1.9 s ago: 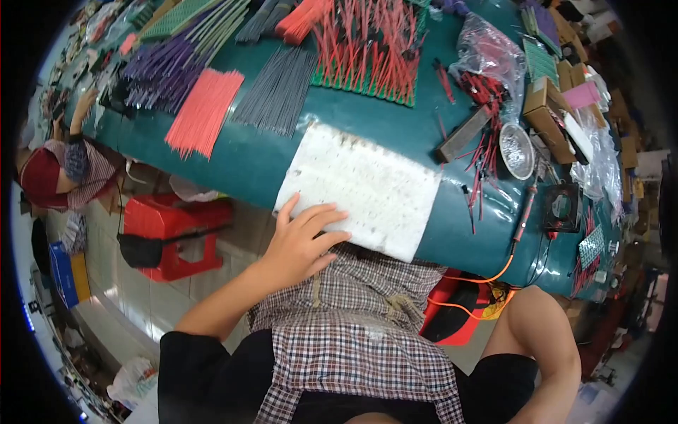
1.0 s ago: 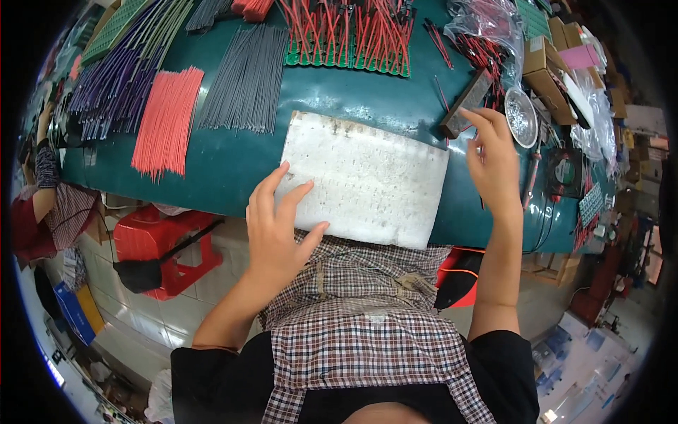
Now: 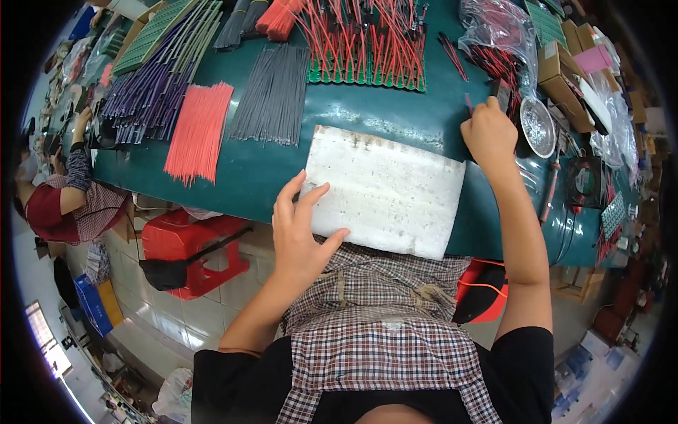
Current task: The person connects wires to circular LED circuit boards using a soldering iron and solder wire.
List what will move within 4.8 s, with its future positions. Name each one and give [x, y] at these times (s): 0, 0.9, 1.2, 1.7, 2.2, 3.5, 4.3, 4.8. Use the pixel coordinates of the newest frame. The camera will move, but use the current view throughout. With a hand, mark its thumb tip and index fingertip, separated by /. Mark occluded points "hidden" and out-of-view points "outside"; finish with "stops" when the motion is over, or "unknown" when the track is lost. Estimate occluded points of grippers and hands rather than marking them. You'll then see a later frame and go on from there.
white foam pad with cardboard backing: [381, 191] [400, 190] [412, 206] [410, 234] [385, 131] [366, 53] [367, 42] [377, 36]
green circuit board panel with red wires: [367, 45] [367, 45] [367, 45] [367, 45] [367, 45] [367, 45] outside outside
dark rectangular metal bar: [498, 104] [494, 118] stops
left hand: [342, 233]/[325, 189] [305, 156]/[276, 122] [304, 102]/[249, 71] [281, 97]/[242, 80] [302, 147]/[305, 132] unknown
right hand: [466, 119]/[480, 120] [465, 219]/[475, 190] [484, 238]/[495, 217] [477, 238]/[488, 201] [468, 152]/[476, 125] [411, 54]/[419, 54] [423, 50]/[400, 40] [439, 49]/[403, 28]

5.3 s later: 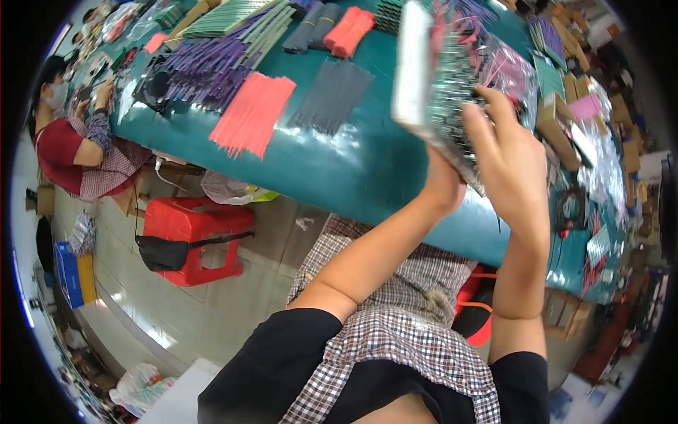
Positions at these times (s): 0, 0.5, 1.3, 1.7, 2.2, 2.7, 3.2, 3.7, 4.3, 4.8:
white foam pad with cardboard backing: [422, 95] [410, 187] [401, 200] [413, 190] stops
green circuit board panel with red wires: [453, 95] [411, 183] [398, 196] [418, 197] stops
dark rectangular metal bar: [499, 150] [499, 150] [499, 150] [500, 146] [499, 153] [496, 131] [451, 153] [453, 152] [448, 145] [448, 145]
thin silver solder wire: hidden hidden hidden hidden hidden hidden hidden hidden [392, 283] [368, 295]
left hand: [432, 115]/[459, 98] [385, 183]/[417, 176] [398, 238]/[412, 209] [389, 239]/[409, 209] [388, 245]/[405, 216] [396, 246]/[412, 214] [405, 247]/[420, 214] [408, 245]/[421, 211] [399, 218]/[414, 193] [367, 281]/[388, 290]
right hand: [468, 108]/[481, 95] [389, 181]/[419, 174] [405, 207]/[418, 199] [509, 168]/[498, 158] [505, 159]/[492, 148] [501, 138]/[487, 121] [451, 162]/[443, 157] [453, 163]/[439, 155] [406, 284]/[414, 281] [368, 309]/[374, 316]

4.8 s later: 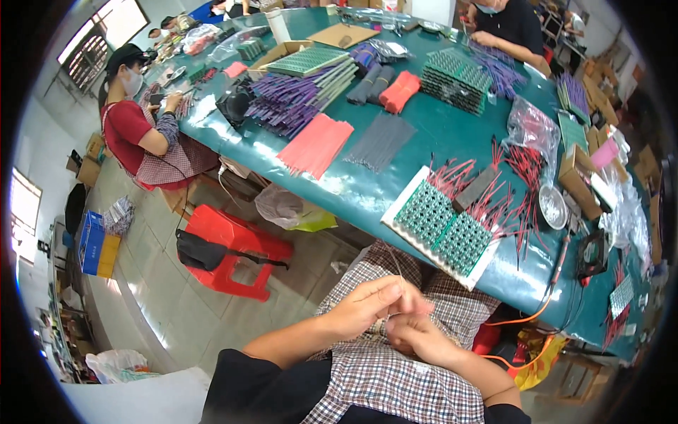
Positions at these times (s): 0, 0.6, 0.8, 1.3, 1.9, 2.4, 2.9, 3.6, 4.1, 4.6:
thin silver solder wire: [392, 310] [205, 261] [215, 263] [429, 315] [435, 314] [444, 309] [440, 279] [444, 271] stops
gray and red soldering iron: [557, 267] [557, 267] [557, 267] [557, 267] [557, 267] [555, 267] [533, 292] [472, 322] [467, 315] [460, 316]
left hand: [394, 285]/[412, 302] [104, 174]/[105, 196] [117, 179]/[111, 200] [418, 316]/[412, 317] [417, 307]/[415, 312] [430, 294]/[427, 291] [430, 287]/[428, 282] [433, 273]/[434, 269] stops
right hand: [389, 329]/[393, 338] [409, 340]/[398, 342] [424, 350]/[414, 351] [441, 317]/[442, 315] [500, 292]/[500, 287] [563, 261]/[557, 246] [530, 289]/[544, 278] [458, 312]/[475, 308] [452, 306]/[469, 301] [446, 307]/[464, 302]

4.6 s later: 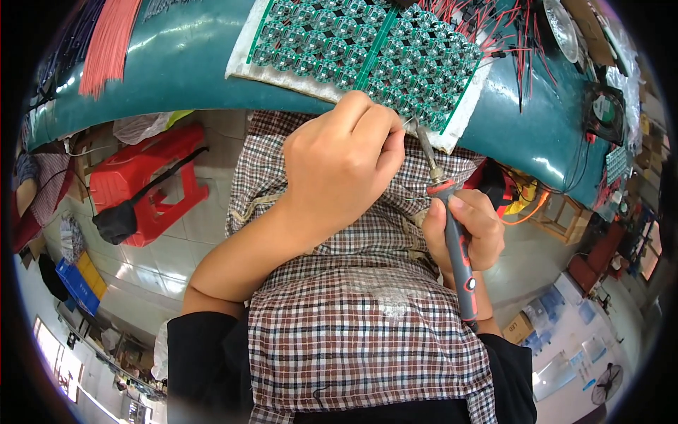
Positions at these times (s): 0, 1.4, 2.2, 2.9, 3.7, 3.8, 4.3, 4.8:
thin silver solder wire: [408, 122] [409, 119] [435, 112] [421, 121] [417, 123] [415, 123] [417, 127] [426, 120]
gray and red soldering iron: [450, 225] [481, 235] [476, 213] [488, 218] [460, 229] [455, 228] [453, 231] [503, 236]
left hand: [387, 133]/[388, 130] [386, 132]/[389, 129] [410, 119]/[415, 117] [397, 132]/[397, 132] [387, 130]/[393, 128] [387, 131]/[393, 129] [393, 136]/[392, 137] [398, 124]/[399, 122]
right hand: [423, 200]/[457, 201] [465, 205]/[495, 211] [453, 185]/[480, 191] [460, 197]/[495, 200] [435, 201]/[463, 204] [431, 199]/[460, 203] [427, 198]/[453, 201] [483, 207]/[507, 216]

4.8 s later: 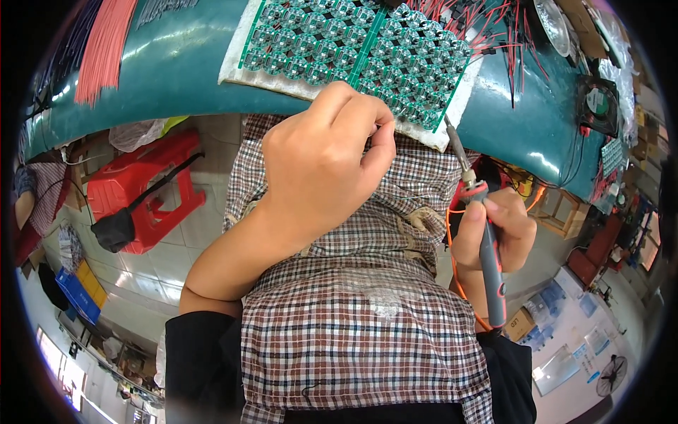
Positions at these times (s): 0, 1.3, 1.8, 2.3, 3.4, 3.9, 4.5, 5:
thin silver solder wire: [402, 119] [415, 114] [414, 112] [422, 101] [429, 98] [436, 80] [436, 80] [440, 68]
gray and red soldering iron: [484, 228] [462, 212] [448, 210] [481, 205] [493, 198] [489, 185] [472, 178] [504, 178]
left hand: [375, 124]/[375, 122] [389, 120]/[394, 117] [389, 122]/[391, 120] [394, 107]/[398, 105] [408, 105]/[407, 103] [408, 86]/[412, 85] [412, 86]/[413, 83] [414, 82]/[415, 78]
right hand: [463, 200]/[487, 208] [438, 183]/[466, 189] [423, 182]/[450, 181] [464, 175]/[489, 184] [469, 169]/[497, 179] [465, 149]/[490, 159] [444, 147]/[473, 150] [482, 142]/[507, 153]

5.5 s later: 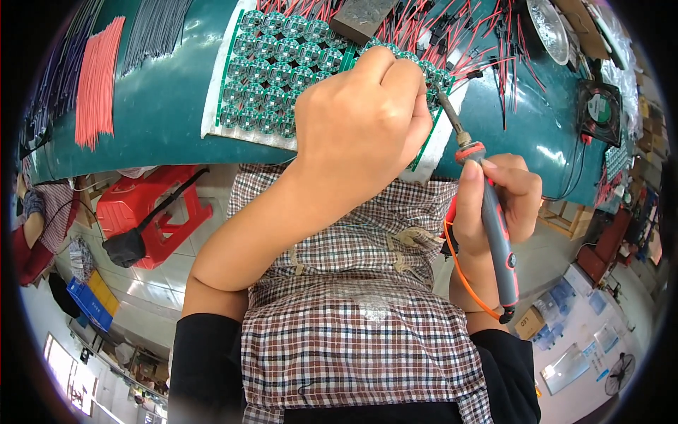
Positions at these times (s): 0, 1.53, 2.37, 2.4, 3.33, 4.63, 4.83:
thin silver solder wire: [431, 87] [419, 85] [410, 108] [410, 110] [412, 105] [402, 127] [403, 125]
gray and red soldering iron: [487, 199] [475, 202] [476, 230] [473, 230] [447, 216] [444, 235] [441, 233]
left hand: [401, 97]/[406, 95] [397, 98]/[392, 96] [380, 116]/[383, 115] [379, 117]/[382, 116] [387, 115]/[389, 113] [372, 135]/[377, 133] [377, 134]/[379, 131]
right hand: [461, 160]/[487, 170] [446, 163]/[477, 171] [453, 195]/[488, 202] [449, 196]/[483, 203] [419, 181]/[452, 185] [418, 202]/[448, 209] [414, 202]/[445, 207]

